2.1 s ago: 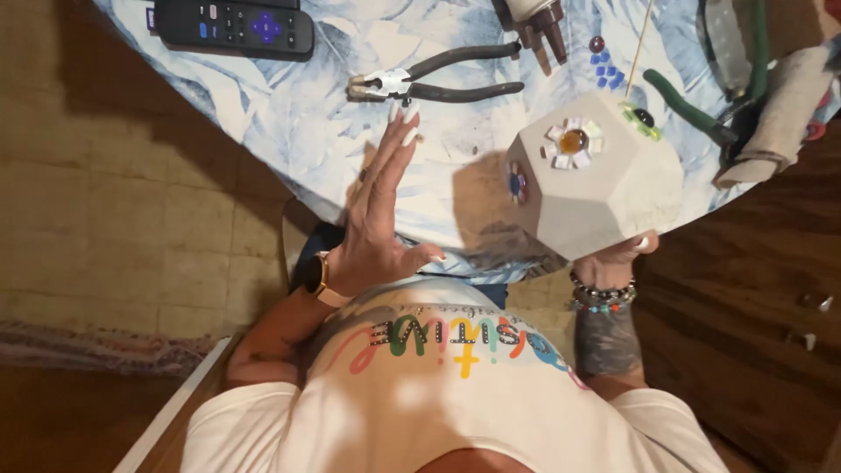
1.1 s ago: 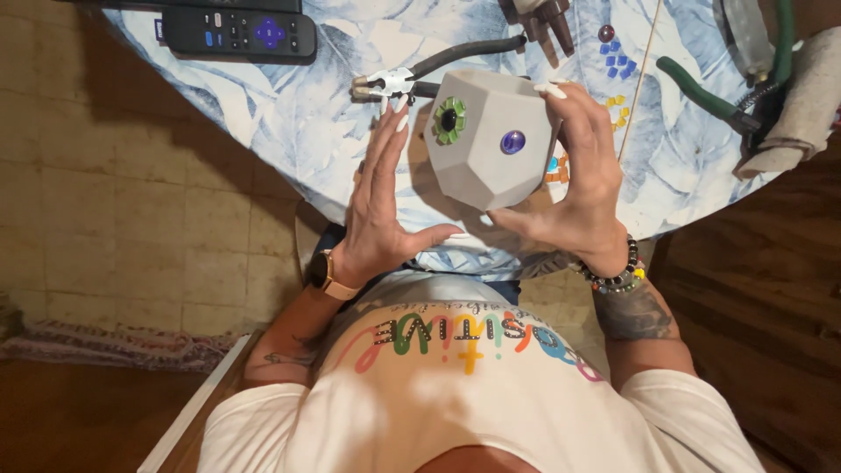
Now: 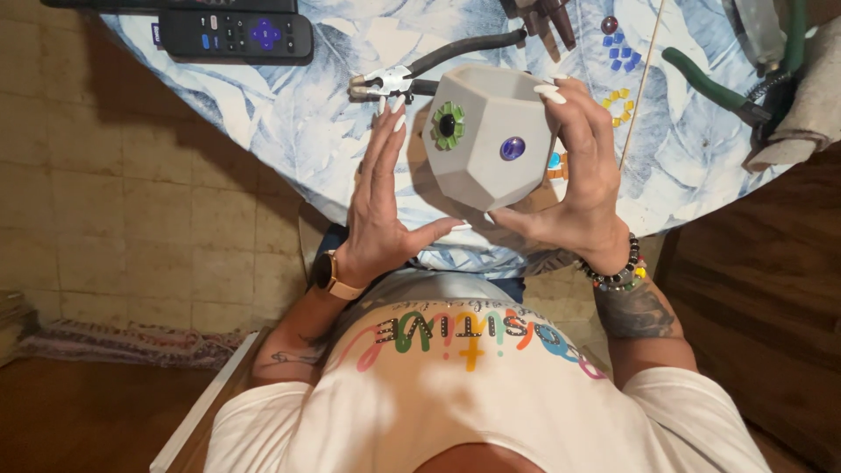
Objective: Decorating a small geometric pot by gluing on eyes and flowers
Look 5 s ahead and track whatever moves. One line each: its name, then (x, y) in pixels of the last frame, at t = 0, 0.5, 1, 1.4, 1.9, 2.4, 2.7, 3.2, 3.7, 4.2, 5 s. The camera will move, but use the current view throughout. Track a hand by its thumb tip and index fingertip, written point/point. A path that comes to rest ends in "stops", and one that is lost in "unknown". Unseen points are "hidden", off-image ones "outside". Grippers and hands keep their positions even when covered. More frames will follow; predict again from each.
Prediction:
gray geometric pot: (488, 139) (484, 140) (519, 174) (513, 180) (490, 146) (478, 144) (478, 149) (473, 154) (466, 151) (485, 150) (481, 152)
left hand: (467, 217)/(401, 126) (467, 217)/(401, 128) (469, 246)/(400, 136) (472, 260)/(406, 148) (464, 205)/(403, 115) (459, 200)/(402, 117) (455, 204)/(395, 121) (455, 206)/(394, 123) (452, 202)/(392, 119) (460, 209)/(396, 113) (472, 211)/(439, 98)
right hand: (486, 200)/(555, 102) (486, 199)/(548, 99) (524, 249)/(601, 132) (516, 248)/(585, 132) (488, 208)/(561, 108) (477, 202)/(540, 109) (482, 205)/(543, 103) (476, 212)/(532, 101) (469, 212)/(524, 98) (486, 213)/(549, 102) (488, 215)/(547, 102)

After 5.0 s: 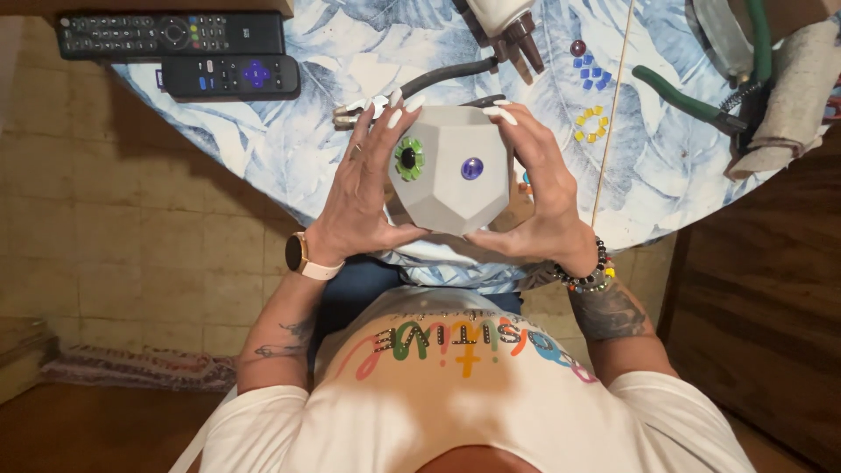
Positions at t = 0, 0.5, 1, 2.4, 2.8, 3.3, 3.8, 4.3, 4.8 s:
white glue bottle with brown nozzle: (499, 16) (499, 16) outside (665, 38) (657, 46) (655, 50) (664, 47) (675, 50) (676, 53)
left hand: (450, 225)/(408, 121) (445, 227)/(397, 125) (443, 227)/(395, 120) (446, 228)/(382, 123) stops
right hand: (460, 228)/(505, 120) (510, 20)/outside outside (555, 115)/(709, 38) (536, 116)/(626, 36) (529, 116)/(599, 56) (558, 113)/(708, 35) (565, 111)/(729, 38) (572, 112)/(763, 45)

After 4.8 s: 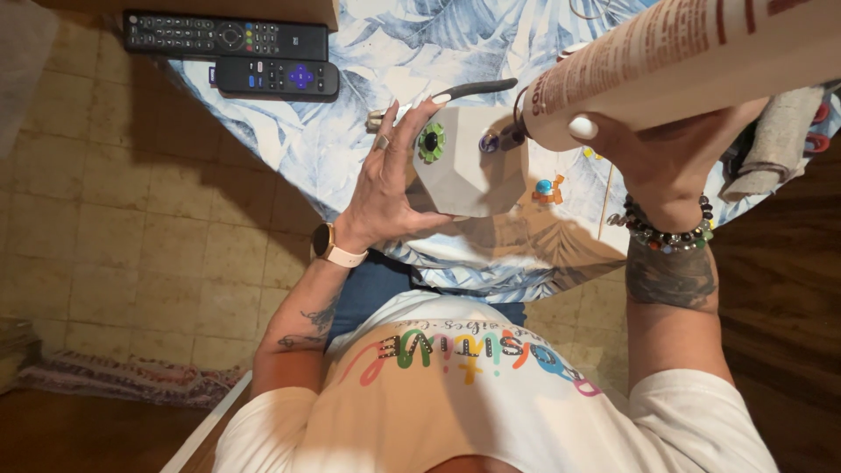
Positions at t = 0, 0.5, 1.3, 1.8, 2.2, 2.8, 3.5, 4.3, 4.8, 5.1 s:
white glue bottle with brown nozzle: (683, 62) (681, 70) (678, 89) (644, 64) (627, 54) (541, 46) (518, 43) (642, 92) (701, 115) (701, 197)
right hand: (589, 115)/(757, 54) (589, 126)/(755, 64) (587, 142)/(682, 83) (540, 123)/(609, 50) (535, 114)/(630, 24) (504, 141)/(513, 73) (499, 137)/(504, 66) unknown

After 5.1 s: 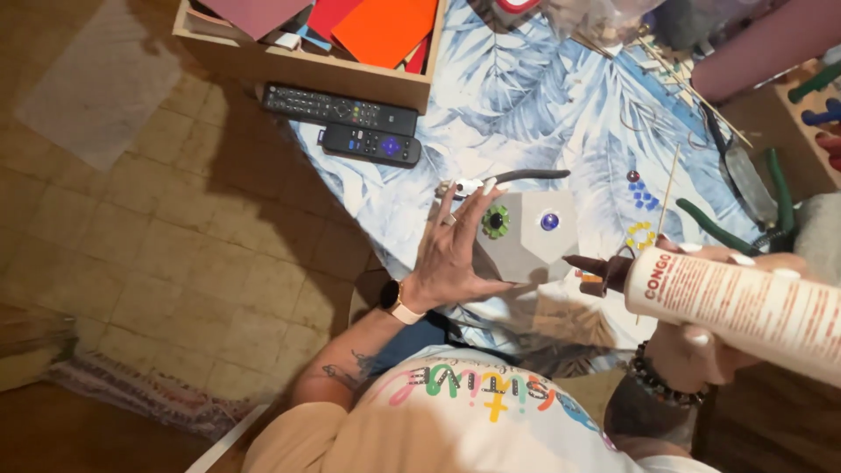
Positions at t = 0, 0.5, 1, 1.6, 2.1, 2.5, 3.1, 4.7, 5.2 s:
white glue bottle with brown nozzle: (742, 305) (743, 342) (729, 385) (685, 357) (679, 351) (683, 349) (694, 355) (757, 342) (656, 156)
right hand: (713, 327)/(748, 278) (688, 347)/(758, 287) (630, 349)/(679, 305) (592, 327)/(684, 313) (598, 313)/(684, 313) (599, 323)/(683, 307) (607, 316)/(675, 303) (718, 354)/(762, 315) (642, 130)/(643, 133)

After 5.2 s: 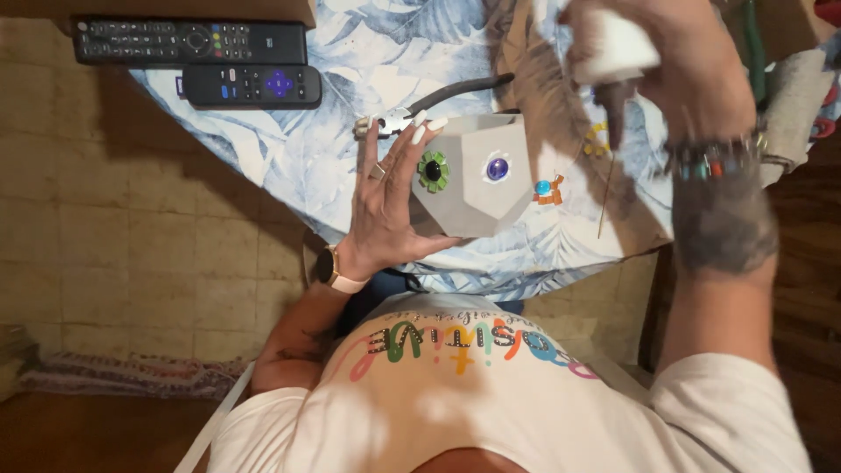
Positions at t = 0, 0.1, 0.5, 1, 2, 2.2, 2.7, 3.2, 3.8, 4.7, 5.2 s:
small yellow glass tile: (589, 150) (589, 150) (589, 150) (589, 150) (578, 154) (528, 197) (490, 189) (484, 182) stops
small yellow glass tile: (595, 154) (595, 154) (595, 154) (595, 154) (595, 154) (595, 154) (595, 154) (595, 154) (595, 154) (596, 155) (539, 177)

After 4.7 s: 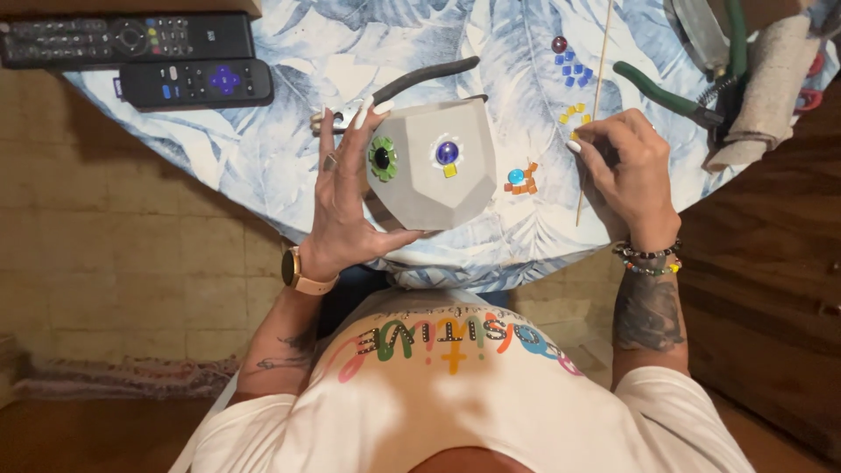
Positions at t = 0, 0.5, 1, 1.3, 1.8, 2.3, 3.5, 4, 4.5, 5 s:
small yellow glass tile: (576, 137) (513, 165) (461, 167) stops
small yellow glass tile: (564, 118) hidden hidden hidden hidden hidden hidden (566, 120) (541, 127) (456, 150)
right hand: (580, 140)/(583, 131) (516, 166)/(525, 153) (463, 166)/(465, 156) (465, 165)/(470, 152) (469, 165)/(480, 160) (469, 161)/(474, 157) (544, 162)/(530, 157) (578, 132)/(582, 114) (541, 133)/(546, 120) (461, 152)/(466, 135)

